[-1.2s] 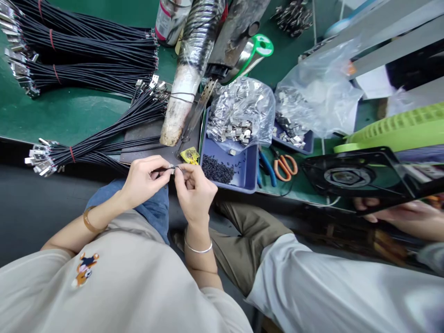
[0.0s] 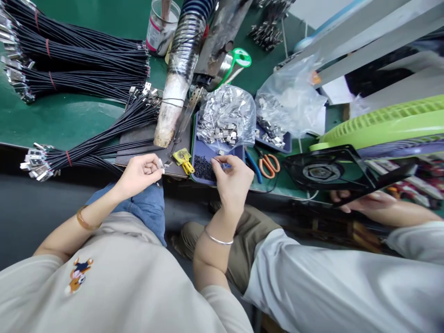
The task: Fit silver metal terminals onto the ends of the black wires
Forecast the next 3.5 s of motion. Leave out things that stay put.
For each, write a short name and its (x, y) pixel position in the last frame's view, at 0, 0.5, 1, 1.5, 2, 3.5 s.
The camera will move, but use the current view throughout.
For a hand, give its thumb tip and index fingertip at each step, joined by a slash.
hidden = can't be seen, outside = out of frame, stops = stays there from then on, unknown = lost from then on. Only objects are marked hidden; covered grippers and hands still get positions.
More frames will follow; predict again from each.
right hand: (214, 159)/(213, 164) (207, 160)/(208, 162) (177, 172)/(175, 172) (172, 173)/(171, 172) (178, 171)/(174, 170) (185, 164)/(188, 166)

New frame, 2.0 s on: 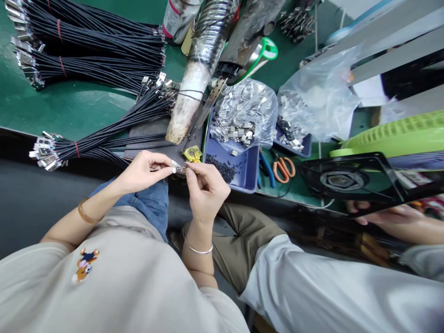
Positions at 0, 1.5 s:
right hand: (189, 168)/(184, 167) (197, 161)/(199, 163)

